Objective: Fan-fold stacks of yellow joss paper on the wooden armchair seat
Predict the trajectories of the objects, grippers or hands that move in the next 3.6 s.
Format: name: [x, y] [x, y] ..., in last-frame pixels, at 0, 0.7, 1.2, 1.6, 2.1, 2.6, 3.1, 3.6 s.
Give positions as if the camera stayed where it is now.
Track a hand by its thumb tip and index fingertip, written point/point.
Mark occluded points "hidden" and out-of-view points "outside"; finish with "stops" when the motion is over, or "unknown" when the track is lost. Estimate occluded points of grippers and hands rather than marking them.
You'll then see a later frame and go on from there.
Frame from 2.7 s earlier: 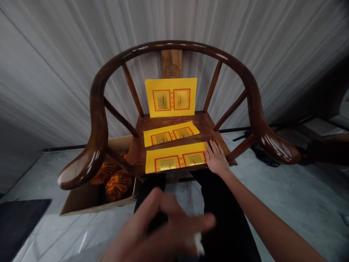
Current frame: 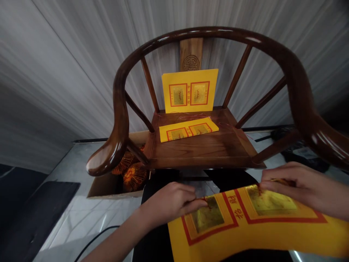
stack of folded yellow joss paper: [240, 218] [230, 171] [196, 151] [201, 154] [203, 156] [202, 160] [203, 152] [196, 140]
left hand: [207, 207]/[187, 212] [215, 167]/[206, 164] [188, 136]/[190, 138] [189, 133]/[195, 136] [190, 135]/[200, 141] [192, 135]/[201, 141] [206, 144]/[193, 141] [184, 141]/[182, 144]
right hand: [262, 182]/[276, 186] [208, 158]/[231, 158] [214, 135]/[204, 138] [209, 142]/[206, 143] [205, 142]/[204, 146] unknown

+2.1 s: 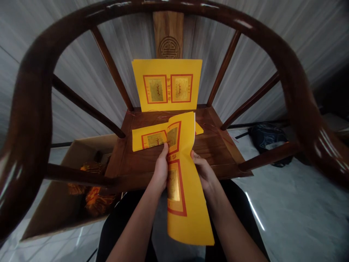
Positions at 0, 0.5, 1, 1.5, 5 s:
stack of folded yellow joss paper: [185, 171] [184, 174] [185, 165] [176, 149] [194, 152]
folded yellow joss paper sheet: hidden hidden hidden [154, 148] [167, 125]
left hand: [168, 142]/[181, 149] [171, 143]/[183, 149] [189, 155]/[174, 149] [160, 152]/[158, 155] [174, 131]/[177, 138]

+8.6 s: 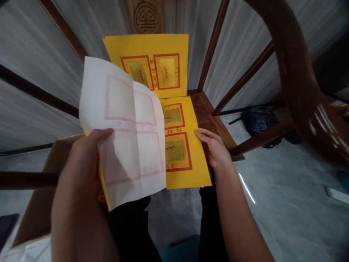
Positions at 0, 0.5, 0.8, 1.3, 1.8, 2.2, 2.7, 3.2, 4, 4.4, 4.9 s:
stack of folded yellow joss paper: [183, 142] [206, 137] [198, 135] [180, 138] [181, 142] [183, 143] [181, 138] [182, 139] [176, 134] [174, 132] [174, 145]
folded yellow joss paper sheet: hidden [160, 145] [156, 143] [149, 134] [149, 125] [148, 124] [146, 123] [146, 124] [143, 122] [142, 124] [142, 139]
right hand: [194, 130]/[197, 131] [219, 123]/[213, 120] [214, 124]/[211, 121] [197, 128]/[195, 129] [194, 128]/[184, 127] [196, 129]/[185, 131] [193, 128]/[184, 125] [192, 127]/[183, 136] [193, 127]/[190, 130] [186, 132]/[181, 131] [181, 135]/[180, 136]

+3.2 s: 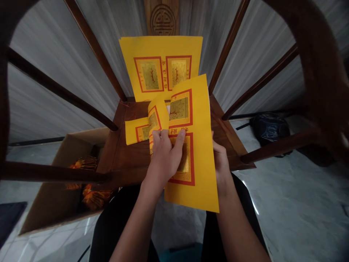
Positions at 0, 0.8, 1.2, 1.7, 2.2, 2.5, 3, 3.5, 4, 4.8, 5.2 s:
stack of folded yellow joss paper: [192, 142] [186, 136] [184, 134] [183, 147] [179, 147] [180, 147] [181, 147] [181, 145] [186, 143] [198, 140] [204, 138]
folded yellow joss paper sheet: [158, 124] [155, 122] [154, 124] [153, 140] stops
left hand: [183, 131]/[174, 139] [185, 133]/[172, 136] [196, 139]/[167, 125] [192, 139]/[180, 132] [188, 145]/[173, 133] [178, 136]/[169, 135] [171, 134]/[168, 140] [172, 134]/[166, 137] [176, 135]/[171, 135] [205, 147]/[187, 134] unknown
right hand: [204, 130]/[194, 139] [205, 131]/[201, 133] [197, 135]/[192, 133] [192, 138]/[190, 139] [189, 140]/[189, 147] [192, 138]/[191, 142] [191, 138]/[192, 144] [191, 138]/[192, 143] [202, 134]/[195, 140] [210, 134]/[206, 139] [207, 136]/[208, 140]

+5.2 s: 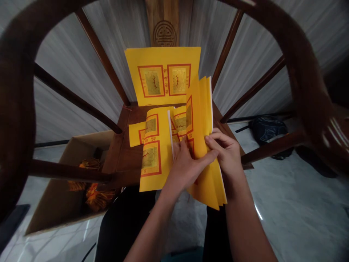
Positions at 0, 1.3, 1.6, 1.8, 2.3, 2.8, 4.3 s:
stack of folded yellow joss paper: [203, 140] [184, 148] [182, 149] [183, 149] [182, 148] [178, 148] [165, 152]
folded yellow joss paper sheet: [156, 148] hidden hidden hidden hidden hidden [191, 162]
right hand: [205, 138]/[206, 142] [210, 132]/[206, 137] [208, 133]/[206, 138] [208, 133]/[207, 139] [207, 133]/[207, 139] [203, 134]/[202, 140] [193, 136]/[194, 141]

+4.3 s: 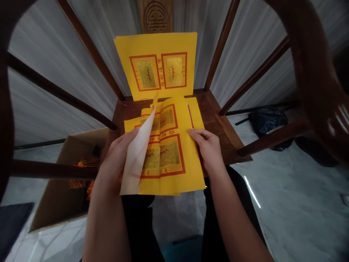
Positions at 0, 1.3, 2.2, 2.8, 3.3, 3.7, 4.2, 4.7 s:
stack of folded yellow joss paper: [161, 147] [158, 149] [151, 149] [134, 154] [140, 154] [158, 147] [160, 145] [163, 146]
folded yellow joss paper sheet: [188, 156] [181, 160] [179, 159] [186, 170] stops
left hand: [139, 129]/[143, 137] [149, 145]/[142, 150] [142, 142]/[135, 145] [126, 138]/[123, 140] [118, 128]/[117, 132] [146, 138]/[143, 141] [154, 136]/[151, 141] [154, 135]/[151, 138]
right hand: [190, 129]/[191, 135] [182, 138]/[183, 142] [179, 140]/[182, 143] [178, 141]/[181, 144] [178, 139]/[183, 142] [177, 135]/[181, 135] [182, 132]/[182, 139] [185, 130]/[181, 133]

